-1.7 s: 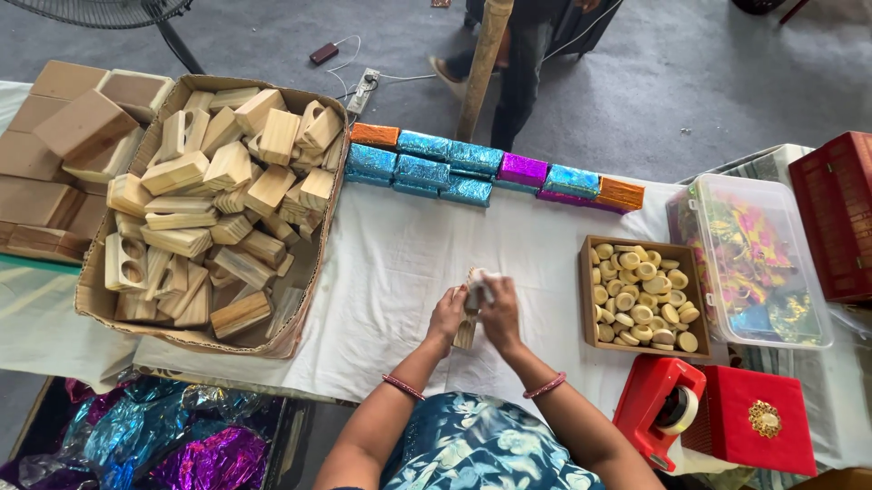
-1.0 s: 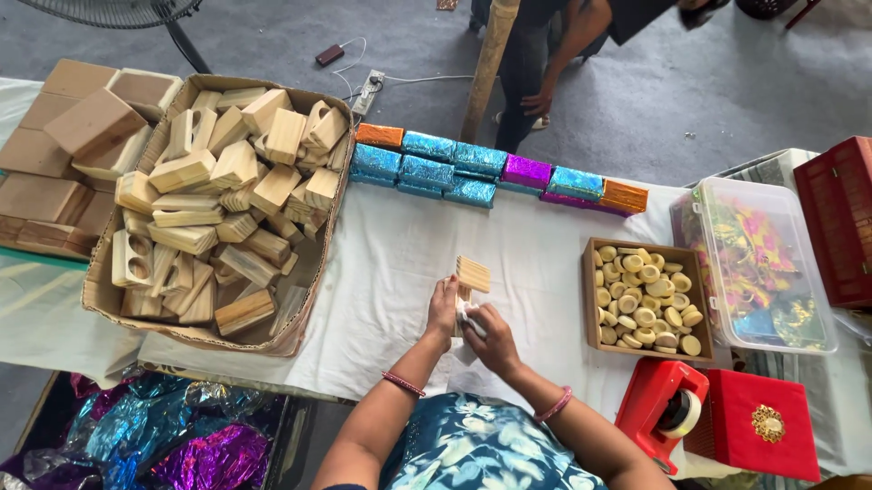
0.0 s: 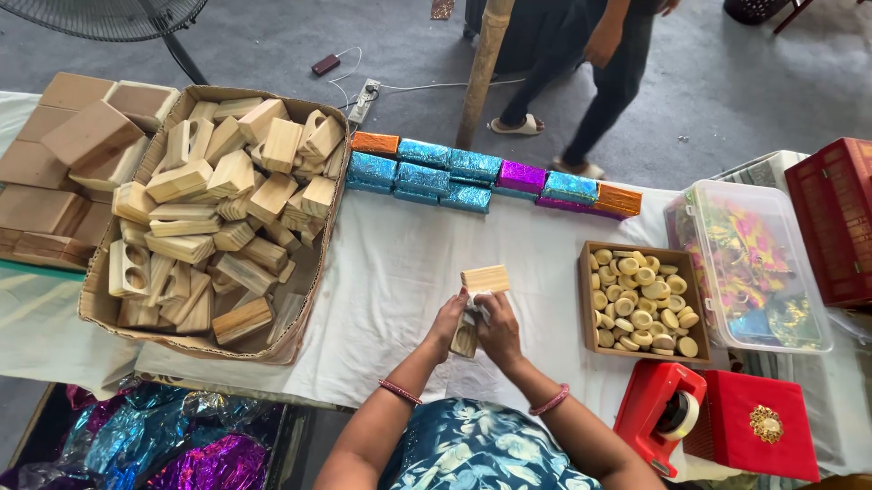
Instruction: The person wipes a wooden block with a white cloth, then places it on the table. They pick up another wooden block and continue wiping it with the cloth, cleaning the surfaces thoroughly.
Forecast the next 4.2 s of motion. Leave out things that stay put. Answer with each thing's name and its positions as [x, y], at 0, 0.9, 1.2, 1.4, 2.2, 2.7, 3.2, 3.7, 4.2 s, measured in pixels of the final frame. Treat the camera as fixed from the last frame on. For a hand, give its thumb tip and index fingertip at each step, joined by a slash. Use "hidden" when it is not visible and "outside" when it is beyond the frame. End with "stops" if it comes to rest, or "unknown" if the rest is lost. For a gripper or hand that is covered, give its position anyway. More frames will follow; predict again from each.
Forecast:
wooden block with swivel lid: [466, 327] [450, 311] [458, 315] [452, 316] [445, 304] [464, 318] [465, 286] [462, 309] [456, 328]
white cloth: [474, 310] [465, 311] [475, 296] [470, 304] [459, 306] [471, 293] [462, 307] [465, 280] [509, 274]
left hand: [462, 289]/[476, 295] [444, 279]/[465, 284] [450, 280]/[472, 290] [439, 280]/[465, 287] [440, 286]/[452, 296] [456, 290]/[479, 296] [447, 276]/[475, 284] [452, 290]/[480, 291] [455, 298]/[481, 328]
right hand: [474, 318]/[473, 302] [472, 317]/[474, 304] [479, 307]/[482, 296] [474, 310]/[476, 298] [458, 321]/[459, 303] [471, 307]/[471, 293] [471, 323]/[467, 306] [463, 317]/[467, 285] [504, 285]/[510, 270]

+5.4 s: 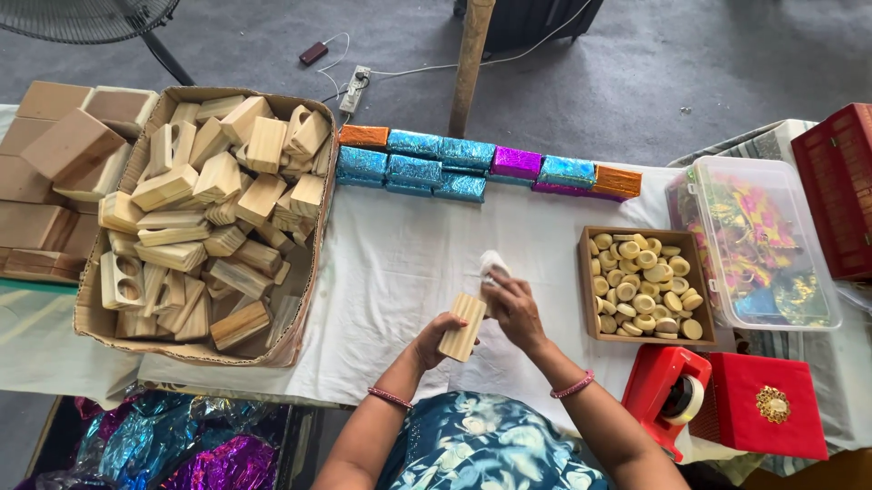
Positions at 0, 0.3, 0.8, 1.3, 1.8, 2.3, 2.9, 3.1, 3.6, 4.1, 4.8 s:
wooden block with swivel lid: [462, 327] [461, 325] [462, 321] [459, 307] [454, 296] [457, 301] [461, 316] [456, 313] [456, 318] [460, 334] [465, 331]
white cloth: [492, 265] [493, 266] [480, 266] [483, 335] [475, 325] [474, 337] [475, 289] [475, 340] [484, 336] [483, 248] [509, 263]
left hand: [463, 321]/[478, 321] [464, 321]/[481, 316] [455, 284]/[484, 286] [432, 287]/[455, 284] [452, 284]/[441, 269] [445, 279]/[451, 270] [449, 284]/[461, 283] [449, 285]/[459, 281] [454, 287]/[460, 272] [479, 300]/[483, 286] [471, 293]/[486, 291]
right hand: [498, 301]/[489, 283] [495, 299]/[487, 279] [461, 321]/[464, 287] [477, 308]/[473, 296] [468, 330]/[468, 311] [468, 331]/[467, 316] [467, 316]/[461, 305] [471, 307]/[459, 301] [478, 313]/[462, 306] [486, 286]/[476, 270] [487, 291]/[496, 266]

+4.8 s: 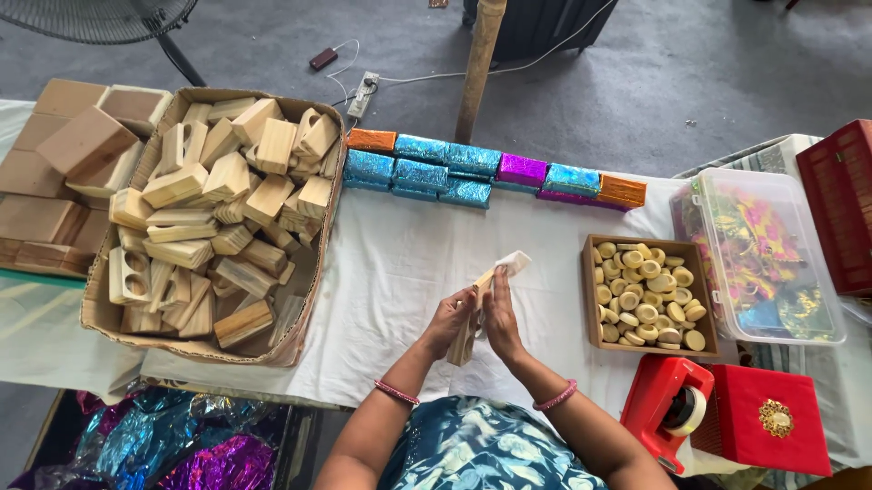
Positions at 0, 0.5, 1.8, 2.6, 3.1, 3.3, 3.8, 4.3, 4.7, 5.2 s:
wooden block with swivel lid: [466, 331] [463, 315] [458, 310] [456, 301] [465, 309] [466, 315] [476, 321] [469, 323] [476, 316] [480, 316]
white cloth: [511, 264] [470, 292] [479, 329] [467, 318] [479, 325] [477, 300] [516, 260] [489, 256] [490, 260] [507, 260]
left hand: [473, 293]/[487, 291] [451, 276]/[478, 278] [446, 276]/[452, 266] [446, 269]/[460, 268] [459, 278]/[468, 274] [460, 280]/[475, 280] [479, 290]/[488, 279] [485, 299]/[493, 283] [493, 313]/[497, 291] [491, 321]/[500, 301]
right hand: [489, 291]/[499, 267] [483, 323]/[469, 307] [484, 321]/[486, 312] [475, 333]/[473, 333] [482, 308]/[482, 302] [482, 320]/[476, 322] [485, 294]/[496, 261] [507, 285]/[492, 258] [519, 280]/[498, 261] [531, 281]/[507, 263]

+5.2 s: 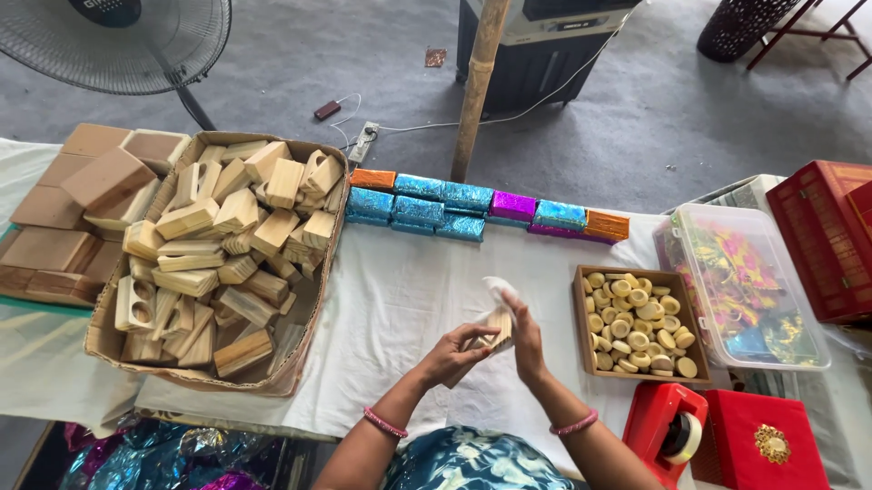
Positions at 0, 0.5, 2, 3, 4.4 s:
wooden block with swivel lid: [476, 348] [462, 355] [471, 359] [452, 334] [449, 324]
white cloth: [500, 293] [504, 309] [495, 336] [472, 348] [473, 374]
left hand: [487, 353]/[494, 333] [458, 323]/[472, 312] [473, 331]/[481, 322] [454, 325]/[460, 299] [440, 312]/[449, 291]
right hand: [524, 313]/[500, 296] [514, 316]/[511, 297] [502, 318]/[502, 310] [472, 341]/[468, 322] [466, 350]/[458, 347]

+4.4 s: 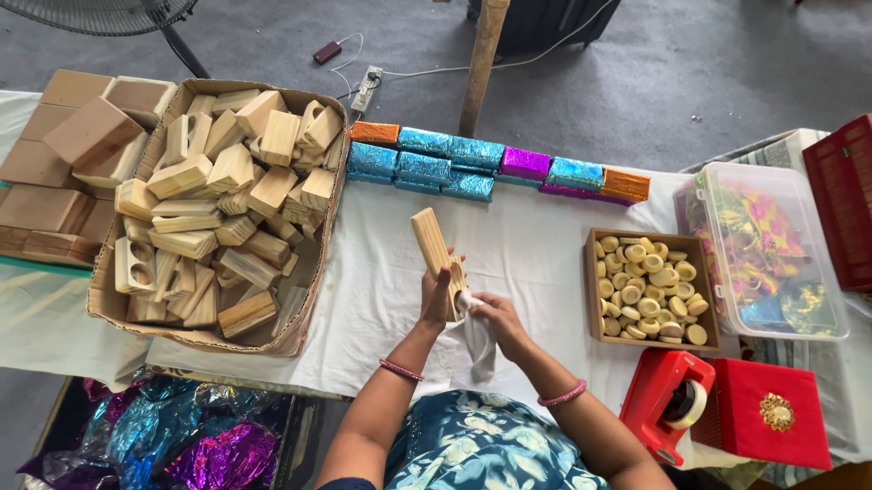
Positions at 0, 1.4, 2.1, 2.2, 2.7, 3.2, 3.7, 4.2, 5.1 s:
wooden block with swivel lid: [452, 283] [463, 315] [460, 313] [458, 309] [412, 294] [415, 290] [431, 296] [440, 284] [456, 328]
white cloth: [476, 333] [474, 307] [470, 305] [474, 303] [419, 306] [416, 307] [443, 312] [445, 309] [493, 247]
left hand: [444, 271]/[453, 250] [460, 286]/[476, 283] [458, 282]/[478, 284] [462, 285]/[475, 281] [394, 268]/[425, 266] [404, 264]/[431, 262] [435, 273]/[457, 269] [447, 293]/[447, 282] [474, 308]/[481, 311]
right hand: [469, 310]/[461, 307] [486, 322]/[472, 306] [487, 322]/[469, 302] [478, 321]/[467, 300] [428, 328]/[414, 315] [428, 322]/[419, 309] [447, 307]/[441, 290] [458, 280]/[467, 252] [482, 272]/[480, 251]

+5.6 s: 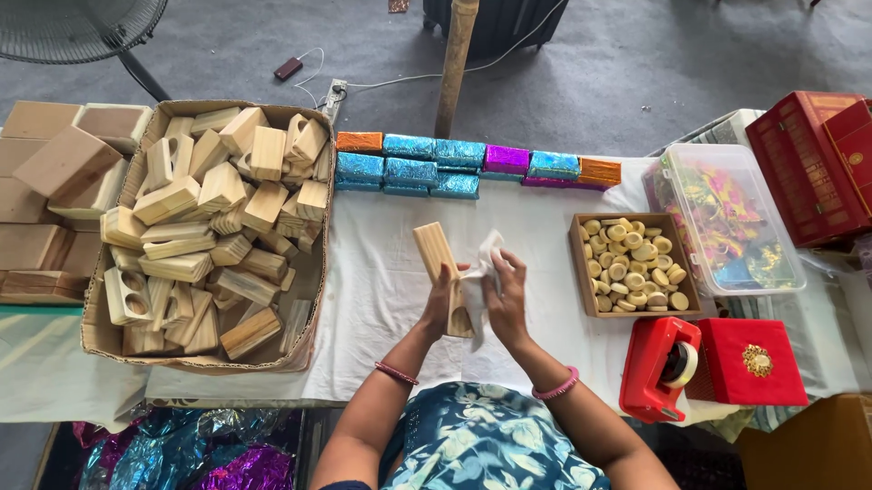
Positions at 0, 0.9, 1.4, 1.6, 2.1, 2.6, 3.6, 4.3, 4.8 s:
wooden block with swivel lid: [456, 302] [448, 309] [439, 293] [438, 289] [450, 306] [461, 323] [427, 296] [460, 303] [447, 297]
white cloth: [480, 279] [462, 288] [446, 311] [444, 317] [458, 261] [447, 264] [444, 285] [482, 251] [489, 296]
left hand: [442, 266]/[468, 269] [454, 275]/[458, 283] [430, 265]/[437, 262] [435, 264]/[435, 264] [433, 271]/[453, 269] [466, 293]/[472, 284] [434, 273]/[452, 274] [455, 273]/[480, 269] [448, 275]/[470, 281]
right hand: [490, 283]/[490, 262] [464, 308]/[453, 297] [453, 321]/[446, 311] [455, 317]/[448, 311] [458, 284]/[467, 256] [460, 288]/[450, 267] [443, 314]/[444, 282] [474, 275]/[478, 256] [506, 286]/[494, 280]

